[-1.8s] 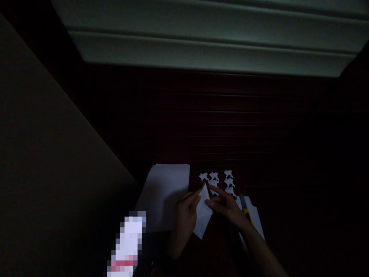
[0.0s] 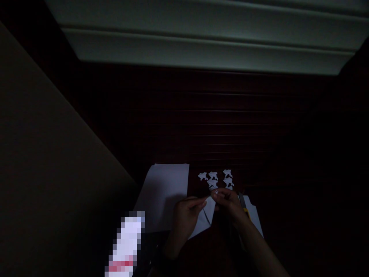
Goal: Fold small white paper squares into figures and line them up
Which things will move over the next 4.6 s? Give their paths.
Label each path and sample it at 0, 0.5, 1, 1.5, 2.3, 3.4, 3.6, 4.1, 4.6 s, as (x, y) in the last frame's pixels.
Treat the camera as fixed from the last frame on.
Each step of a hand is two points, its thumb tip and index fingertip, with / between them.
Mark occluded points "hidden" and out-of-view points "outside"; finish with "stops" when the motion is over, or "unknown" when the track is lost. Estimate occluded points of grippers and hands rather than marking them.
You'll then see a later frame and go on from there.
white folded paper square: (204, 217) (205, 214) (204, 217) (203, 217) (200, 211) (195, 227) (195, 227) (195, 229) (196, 234)
left hand: (205, 202)/(209, 199) (205, 203)/(209, 201) (204, 203)/(206, 199) (202, 200)/(204, 197) (196, 197)/(198, 193) (203, 204)/(202, 200) (201, 202)/(200, 195) (199, 200)/(196, 191) (186, 189)/(187, 187)
right hand: (215, 195)/(213, 195) (214, 193)/(214, 196) (214, 192)/(214, 197) (210, 194)/(216, 205) (205, 202)/(210, 212) (202, 215)/(207, 223) (202, 215)/(207, 223) (202, 216)/(208, 224) (202, 222)/(210, 229)

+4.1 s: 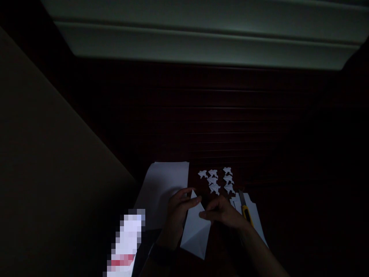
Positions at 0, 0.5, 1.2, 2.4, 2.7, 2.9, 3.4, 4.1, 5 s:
white folded paper square: (195, 228) (197, 233) (196, 212) (207, 203) (206, 212) (206, 214) (204, 212) (202, 219) (198, 213)
left hand: (199, 198)/(196, 189) (186, 187)/(187, 185) (200, 197)/(201, 196) (205, 204)/(208, 201) (206, 205)/(211, 199) (205, 203)/(211, 200) (203, 200)/(207, 195) (206, 202)/(208, 198) (197, 195)/(199, 192)
right hand: (202, 215)/(208, 223) (203, 220)/(210, 227) (204, 208)/(203, 207) (212, 200)/(214, 200) (215, 195)/(218, 198) (215, 195)/(219, 197) (212, 191)/(212, 196) (212, 193)/(216, 199) (203, 200)/(208, 209)

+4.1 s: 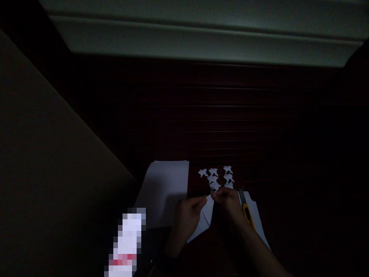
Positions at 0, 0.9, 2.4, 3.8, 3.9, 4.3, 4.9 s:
white folded paper square: (203, 218) (199, 212) (197, 205) (204, 201) (203, 201) (204, 205) (201, 206)
left hand: (206, 200)/(209, 197) (198, 194)/(199, 190) (193, 191)/(194, 188) (197, 196)/(198, 189) (198, 195)/(199, 189) (200, 199)/(202, 199) (198, 199)/(200, 195)
right hand: (212, 192)/(217, 197) (204, 199)/(208, 207) (207, 199)/(208, 207) (214, 195)/(210, 186) (213, 197)/(209, 189) (208, 197)/(204, 186) (209, 200)/(211, 179)

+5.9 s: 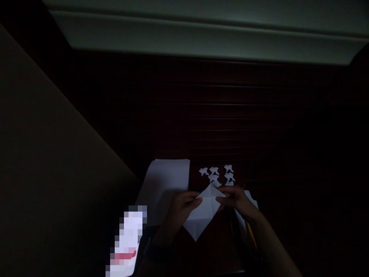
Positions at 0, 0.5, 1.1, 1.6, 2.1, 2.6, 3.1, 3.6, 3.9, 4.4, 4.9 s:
white folded paper square: (204, 211) (205, 202) (207, 195) (207, 197) (209, 202) (209, 206) (211, 202) (207, 202) (205, 202) (207, 207) (206, 208)
left hand: (202, 199)/(203, 197) (201, 195)/(202, 192) (201, 195)/(201, 191) (200, 193)/(199, 187) (203, 194)/(203, 190) (204, 196)/(204, 191) (207, 198)/(208, 192) (202, 192)/(202, 190) (201, 193)/(203, 190) (201, 194)/(204, 192) (200, 193)/(204, 193)
right hand: (218, 199)/(213, 192) (220, 191)/(217, 180) (216, 196)/(213, 192) (216, 191)/(214, 194) (214, 190)/(211, 186) (213, 193)/(210, 191) (213, 193)/(210, 190) (216, 188)/(217, 185) (211, 191)/(208, 191) (209, 192)/(208, 199) (211, 191)/(204, 197)

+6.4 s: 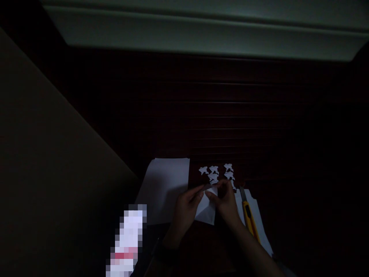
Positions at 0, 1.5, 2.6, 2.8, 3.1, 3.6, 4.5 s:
white folded paper square: (206, 206) (201, 214) (202, 214) (202, 212) (202, 214) (201, 211) (202, 207)
left hand: (203, 193)/(205, 186) (204, 199)/(203, 189) (204, 198)/(207, 190) (203, 196)/(206, 189) (205, 198)/(206, 190) (205, 201)/(205, 193) (203, 193)/(203, 189)
right hand: (210, 192)/(217, 184) (210, 197)/(207, 187) (211, 197)/(207, 187) (210, 197)/(206, 186) (210, 196)/(205, 187) (211, 197)/(211, 193) (209, 197)/(211, 199)

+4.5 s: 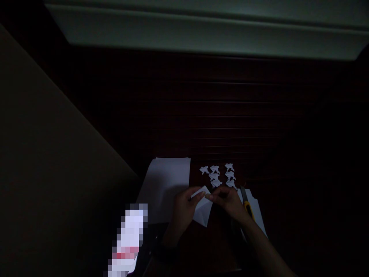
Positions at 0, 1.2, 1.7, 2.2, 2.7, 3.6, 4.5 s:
white folded paper square: (202, 206) (203, 213) (205, 216) (207, 226) (208, 220) (207, 215) (206, 216)
left hand: (204, 193)/(204, 188) (204, 196)/(204, 196) (207, 196)/(206, 205) stops
right hand: (209, 196)/(212, 199) (209, 199)/(213, 204) (211, 202)/(213, 202) (211, 206)/(214, 207) (213, 202)/(216, 205) (208, 202)/(216, 205) (211, 196)/(209, 187)

